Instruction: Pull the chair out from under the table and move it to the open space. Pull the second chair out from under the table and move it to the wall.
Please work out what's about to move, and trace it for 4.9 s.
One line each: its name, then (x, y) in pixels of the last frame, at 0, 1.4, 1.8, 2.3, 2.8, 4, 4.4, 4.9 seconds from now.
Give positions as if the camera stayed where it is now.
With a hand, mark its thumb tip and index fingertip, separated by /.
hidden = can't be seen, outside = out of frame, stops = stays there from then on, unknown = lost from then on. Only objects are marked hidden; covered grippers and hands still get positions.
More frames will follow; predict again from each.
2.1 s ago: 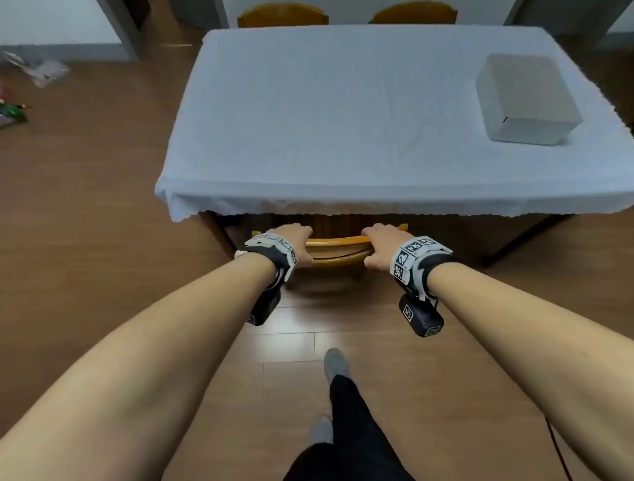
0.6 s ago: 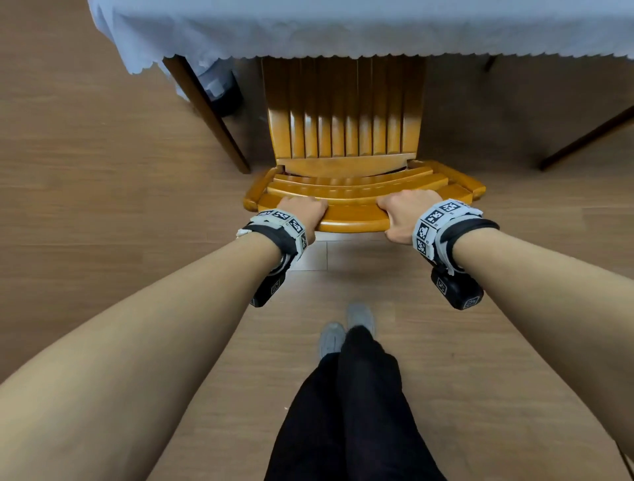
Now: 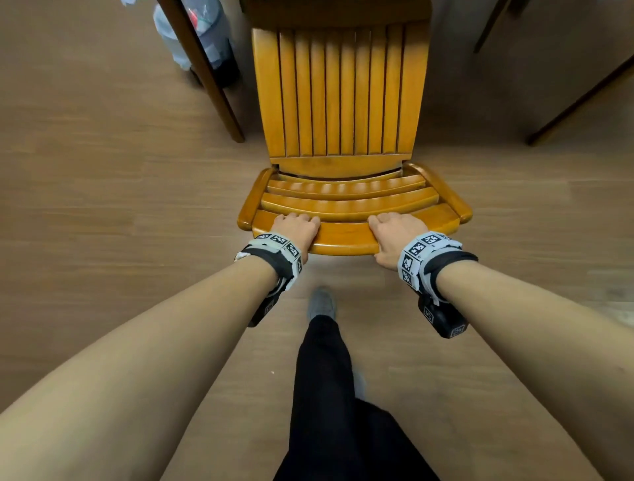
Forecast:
wooden slatted chair: (342, 159) (339, 335) (344, 411) outside outside (407, 321) (407, 321) hidden
left hand: (304, 254)/(314, 224) (282, 467)/(300, 418) outside outside outside outside outside outside
right hand: (375, 248)/(375, 230) (366, 476)/(365, 430) outside outside outside outside outside outside

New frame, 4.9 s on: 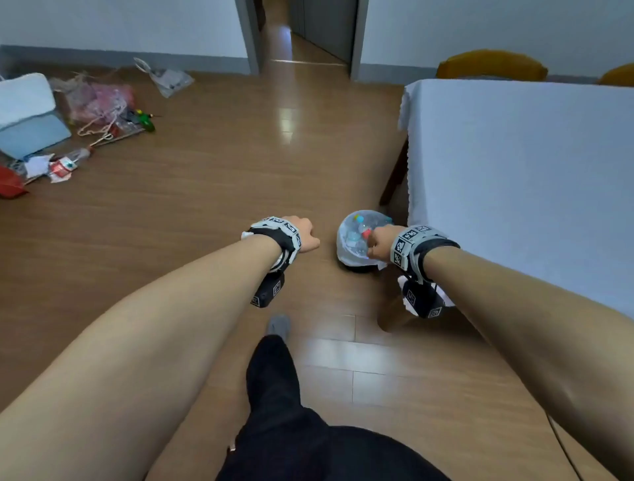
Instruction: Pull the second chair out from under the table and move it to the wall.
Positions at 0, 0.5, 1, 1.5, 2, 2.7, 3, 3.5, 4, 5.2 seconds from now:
wooden slatted chair: (491, 65) (491, 65) (491, 65) (491, 65) (491, 65) (487, 73) (487, 67) (465, 49) (430, 28) (354, 5)
left hand: (314, 243)/(304, 241) (338, 103)/(335, 106) (371, 27)/(372, 30) (425, 10)/(429, 15) (482, 19)/(489, 27) (496, 64)/(497, 69) (495, 58)/(495, 63) (459, 37)/(460, 45) (403, 21)/(409, 29) (334, 1)/(339, 11)
right hand: (370, 255)/(374, 251) (378, 127)/(385, 125) (399, 58)/(404, 64) (433, 37)/(441, 45) (468, 46)/(469, 61) (470, 63)/(472, 75) (467, 61)/(472, 74) (440, 45)/(441, 51) (395, 32)/(400, 39) (326, 16)/(331, 23)

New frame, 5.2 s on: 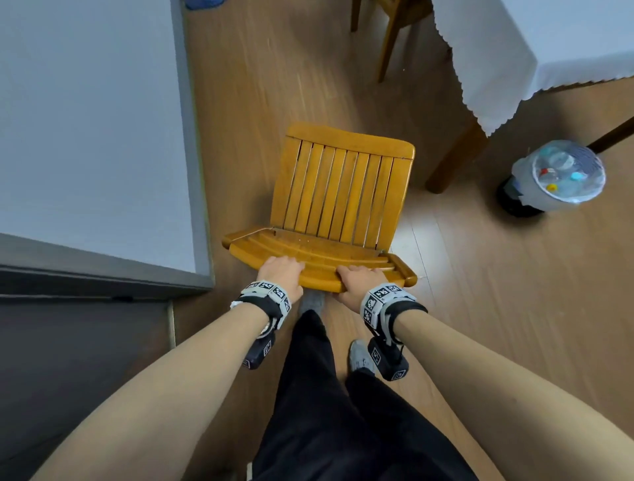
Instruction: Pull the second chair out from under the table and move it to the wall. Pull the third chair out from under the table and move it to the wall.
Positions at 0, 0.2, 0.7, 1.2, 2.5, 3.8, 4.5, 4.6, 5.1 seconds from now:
wooden slatted chair: (332, 223) (327, 241) (329, 275) (338, 259) (377, 225) stops
wooden slatted chair: (396, 18) (396, 18) (396, 18) (396, 18) (396, 18) outside outside outside outside
left hand: (295, 282)/(302, 268) (303, 324)/(309, 305) (323, 406)/(325, 373) (309, 354)/(314, 338) (454, 74)/(441, 77) outside outside outside outside
right hand: (335, 292)/(339, 278) (349, 322)/(351, 308) (367, 399)/(360, 358) (359, 362)/(356, 352) (515, 75)/(498, 75) outside outside outside outside

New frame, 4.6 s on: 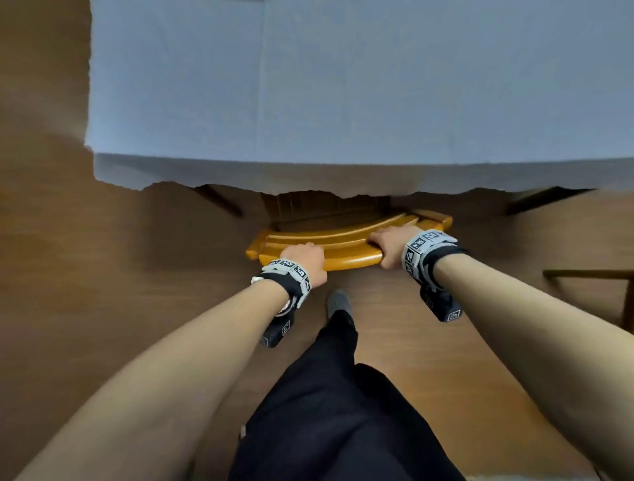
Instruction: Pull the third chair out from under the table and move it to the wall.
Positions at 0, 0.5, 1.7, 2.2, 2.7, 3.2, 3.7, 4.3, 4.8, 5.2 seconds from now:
wooden slatted chair: (347, 233) (331, 281) (196, 355) (132, 363) (127, 362) (155, 395) (220, 424) (259, 456) (275, 473) (280, 448)
left hand: (319, 268)/(316, 256) (279, 346)/(283, 327) (26, 369)/(63, 362) outside outside outside (85, 421)/(87, 428) outside outside (295, 461)/(285, 466)
right hand: (382, 262)/(370, 243) (331, 370)/(338, 344) (20, 419)/(65, 413) outside outside outside (24, 472)/(31, 478) outside outside (201, 468)/(214, 467)

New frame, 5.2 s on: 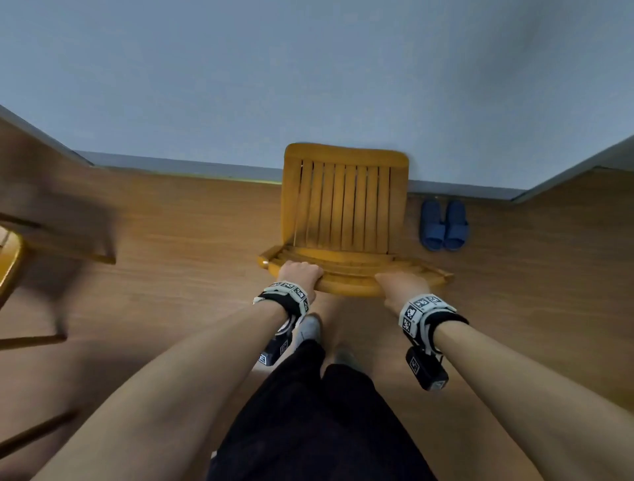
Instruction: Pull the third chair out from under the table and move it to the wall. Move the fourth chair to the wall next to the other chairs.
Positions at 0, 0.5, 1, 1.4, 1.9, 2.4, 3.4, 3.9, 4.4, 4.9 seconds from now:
wooden slatted chair: (12, 263) (12, 263) (12, 263) (12, 263) (12, 263) (12, 263) (12, 263) (12, 263) outside outside
wooden slatted chair: (345, 228) (347, 210) (331, 227) stops
left hand: (308, 286)/(319, 277) (238, 288)/(243, 260) outside outside outside outside outside outside outside outside
right hand: (389, 292)/(380, 286) (320, 298)/(315, 269) (40, 257)/(32, 228) outside outside outside outside outside outside outside

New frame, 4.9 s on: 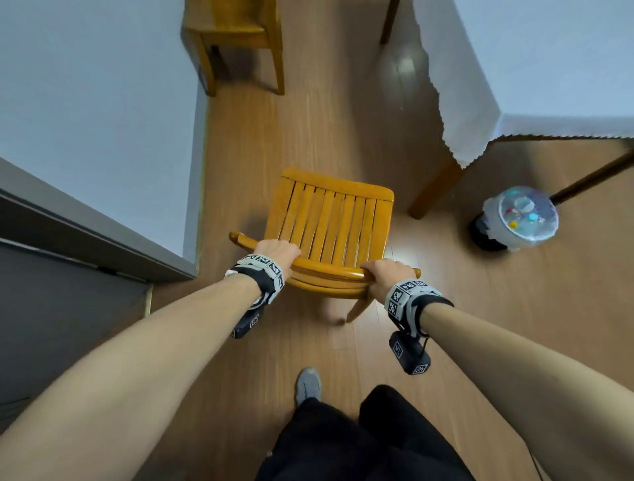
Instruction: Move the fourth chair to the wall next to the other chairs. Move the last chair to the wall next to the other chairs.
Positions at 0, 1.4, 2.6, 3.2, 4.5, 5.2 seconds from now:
wooden slatted chair: (325, 238) (301, 68) (327, 62) (313, 41) outside outside
left hand: (288, 267)/(294, 263) (301, 17)/(295, 18) (346, 52)/(344, 51) (343, 45)/(339, 45) (285, 1)/(283, 4) (313, 35)/(293, 52)
right hand: (368, 285)/(364, 282) outside (371, 15)/(369, 24) (365, 15)/(349, 23) outside (298, 13)/(281, 30)

